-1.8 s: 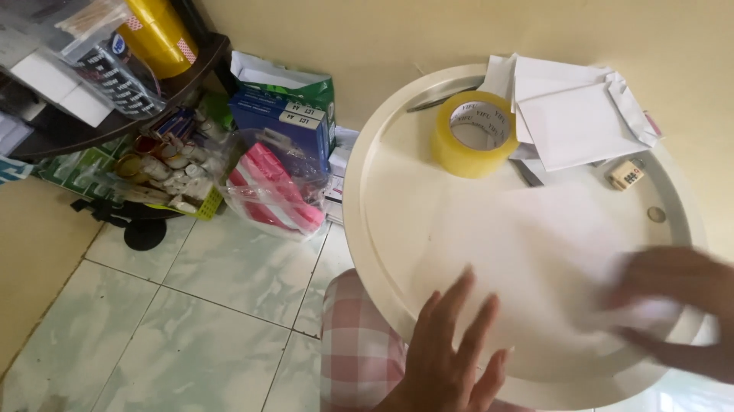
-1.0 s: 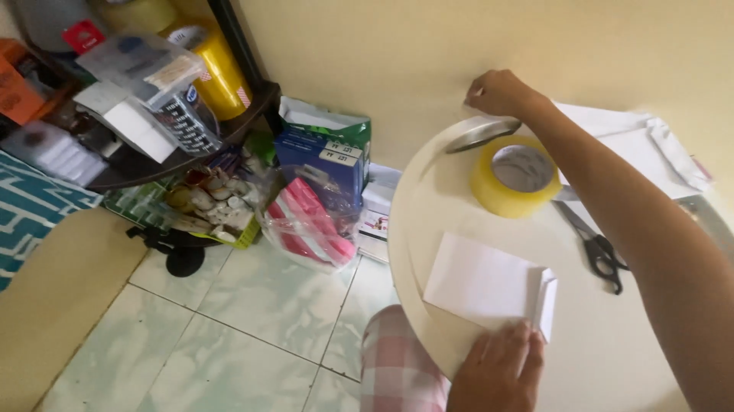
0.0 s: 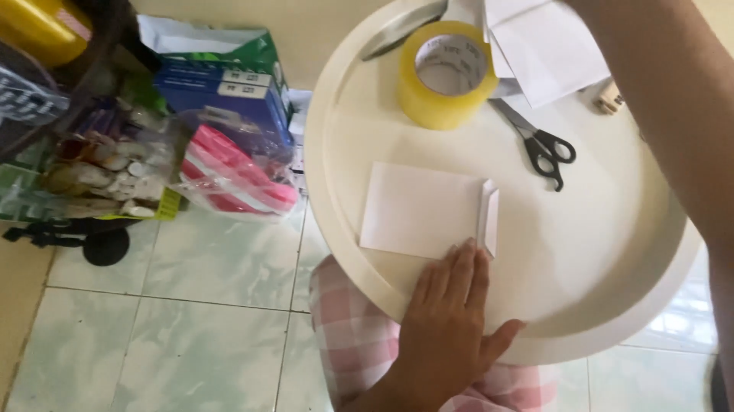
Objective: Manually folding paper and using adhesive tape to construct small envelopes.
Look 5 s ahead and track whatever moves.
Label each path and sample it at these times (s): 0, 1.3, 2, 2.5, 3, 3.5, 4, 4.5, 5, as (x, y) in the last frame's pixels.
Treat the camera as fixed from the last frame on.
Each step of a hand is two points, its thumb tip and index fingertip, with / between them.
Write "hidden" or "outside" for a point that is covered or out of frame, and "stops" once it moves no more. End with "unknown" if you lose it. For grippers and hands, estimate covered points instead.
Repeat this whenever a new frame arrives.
white folded paper envelope: (429, 213) (432, 201) (437, 199) (436, 199) (435, 198) (437, 198) stops
left hand: (520, 319)/(482, 254) (540, 310)/(494, 241) (542, 310)/(498, 240) (541, 309)/(498, 239) (540, 308)/(498, 241) (543, 311)/(500, 241) stops

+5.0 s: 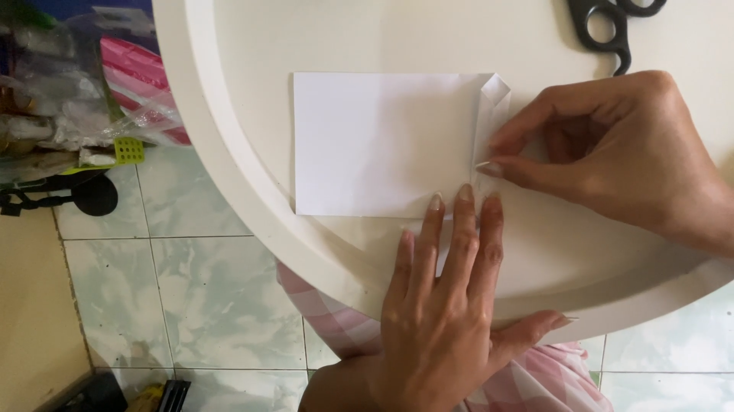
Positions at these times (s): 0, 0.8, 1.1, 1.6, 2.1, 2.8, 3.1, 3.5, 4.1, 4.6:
white folded paper envelope: (397, 145) (396, 145) (397, 145) (399, 144) (403, 144) (421, 148) (417, 144) (394, 164) (389, 190) (399, 231)
left hand: (563, 312)/(497, 204) (562, 310)/(499, 206) (564, 309)/(499, 202) (567, 311)/(500, 203) (571, 311)/(503, 203) (560, 350)/(494, 218) (554, 346)/(490, 215) (546, 324)/(479, 218) (547, 358)/(476, 260) (543, 403)/(509, 316)
right hand: (505, 170)/(506, 160) (501, 175)/(504, 158) (504, 172)/(505, 158) (510, 175)/(508, 148) (510, 172)/(517, 116) (496, 156)/(536, 64) (489, 141)/(519, 80) (513, 104)/(499, 81) (456, 85)/(413, 40) (380, 83)/outside

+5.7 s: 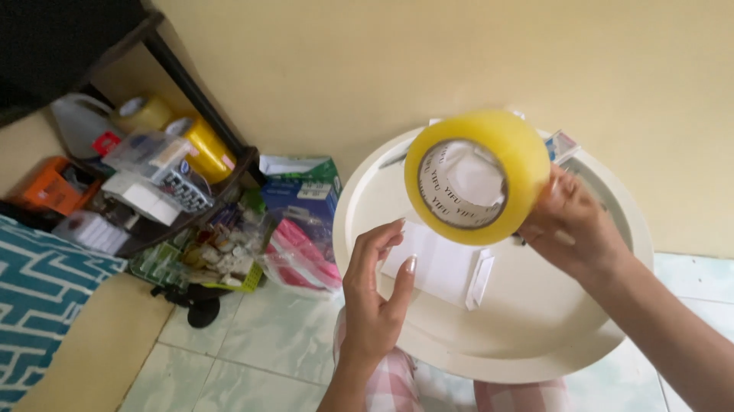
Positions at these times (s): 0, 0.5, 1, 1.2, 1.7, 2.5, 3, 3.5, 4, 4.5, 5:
yellowish packing tape roll: (476, 177) (497, 184) (507, 186) (513, 169) (477, 193) (465, 238) (467, 218) (483, 207) (459, 196) (441, 189) (441, 197)
left hand: (412, 266)/(404, 225) (431, 264)/(415, 208) (464, 234)/(450, 176) (467, 228)/(438, 169) (458, 251)/(431, 173) (390, 276)/(394, 206) (429, 211)/(419, 163) (441, 224)/(444, 174) (445, 153)/(441, 149) (441, 148)/(440, 148) (428, 153)/(431, 152)
right hand: (545, 191)/(527, 177) (553, 235)/(543, 199) (570, 219)/(527, 188) (581, 192)/(522, 153) (538, 206)/(495, 134) (491, 204)/(489, 190) (465, 190)/(464, 190) (465, 138)/(470, 140) (451, 144)/(454, 138) (436, 198)/(439, 194) (431, 197)/(437, 199)

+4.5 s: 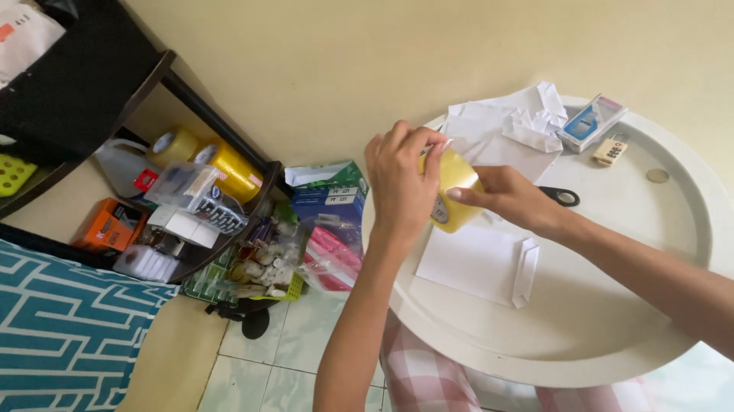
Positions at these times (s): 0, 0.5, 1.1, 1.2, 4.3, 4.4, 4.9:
yellowish packing tape roll: (452, 190) (452, 197) (439, 195) (436, 194) hidden (423, 203) (419, 204)
black-handled scissors: (556, 197) (556, 197) (545, 199) (544, 199) hidden hidden (497, 119)
left hand: (446, 145)/(445, 145) (435, 151)/(436, 149) (425, 152)/(424, 152) (423, 150)/(423, 150) unknown
right hand: (449, 199)/(454, 191) (445, 197)/(454, 196) (574, 207)/(574, 182) (582, 210)/(575, 187) unknown

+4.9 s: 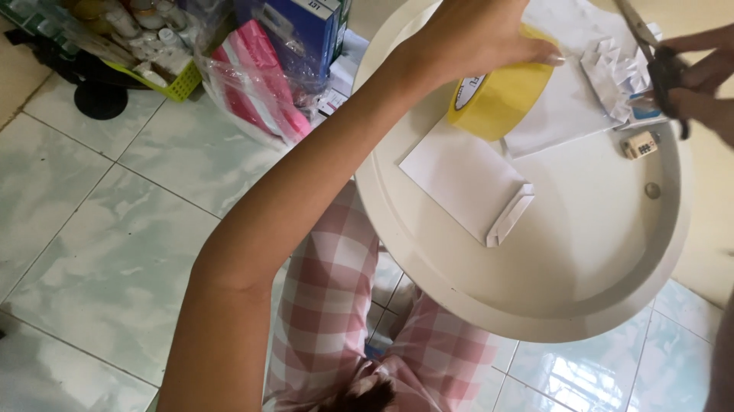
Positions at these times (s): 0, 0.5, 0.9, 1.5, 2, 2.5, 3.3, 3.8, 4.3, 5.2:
white folded paper envelope: (467, 181) (467, 181) (467, 181) (467, 181) (467, 181) (467, 181) (467, 181) (473, 203) (452, 201) (481, 223)
yellowish packing tape roll: (501, 92) (494, 94) (503, 84) (497, 105) (504, 104) outside (533, 19) stops
black-handled scissors: (657, 59) (580, 235) (593, 243) stops
small strip of clear tape: hidden hidden hidden hidden (518, 4) (456, 24) (531, 99) hidden hidden (467, 166)
left hand: (554, 58)/(534, 7) (548, 55)/outside (563, 36)/outside (560, 50)/outside (551, 37)/outside outside (497, 87)/(519, 97) (484, 193)/(496, 165) (491, 269)/(464, 203) (491, 269)/(456, 206)
right hand: (682, 91)/(671, 34) (589, 267)/(592, 265) (574, 173)/(578, 164) (496, 139)/(494, 140) (491, 142)/(490, 140) (488, 57)/(509, 38) (529, 133)/(539, 87) (633, 213)/(669, 154) (495, 242)/(544, 178) (477, 173)/(469, 172)

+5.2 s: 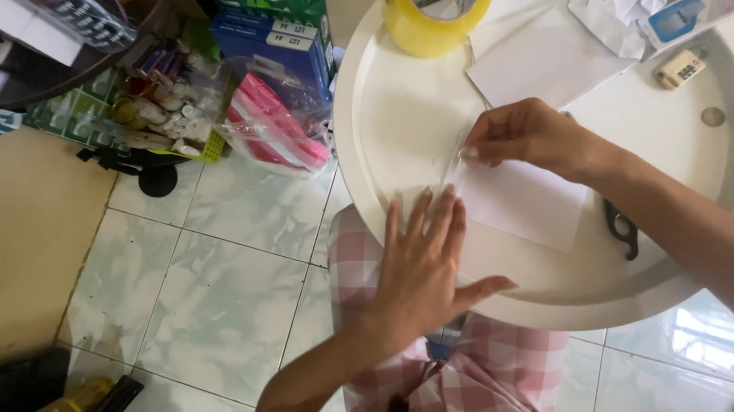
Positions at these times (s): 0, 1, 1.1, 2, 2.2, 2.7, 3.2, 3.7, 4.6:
white folded paper envelope: (516, 197) (525, 211) (525, 215) (531, 222) (533, 222) (534, 224) stops
small strip of clear tape: (463, 152) (466, 177) (467, 177) (472, 179) stops
left hand: (505, 278)/(461, 203) (514, 270)/(470, 208) (514, 273)/(469, 206) (520, 272)/(474, 207) (522, 275)/(477, 208) (523, 273)/(478, 207) (524, 272)/(478, 205) stops
right hand: (477, 158)/(469, 158) (478, 181)/(472, 177) (478, 182)/(473, 176) (487, 180)/(481, 178) (487, 182)/(480, 180) (488, 183)/(481, 180) (487, 185)/(483, 179) (487, 181)/(483, 178) (491, 186)/(492, 174)

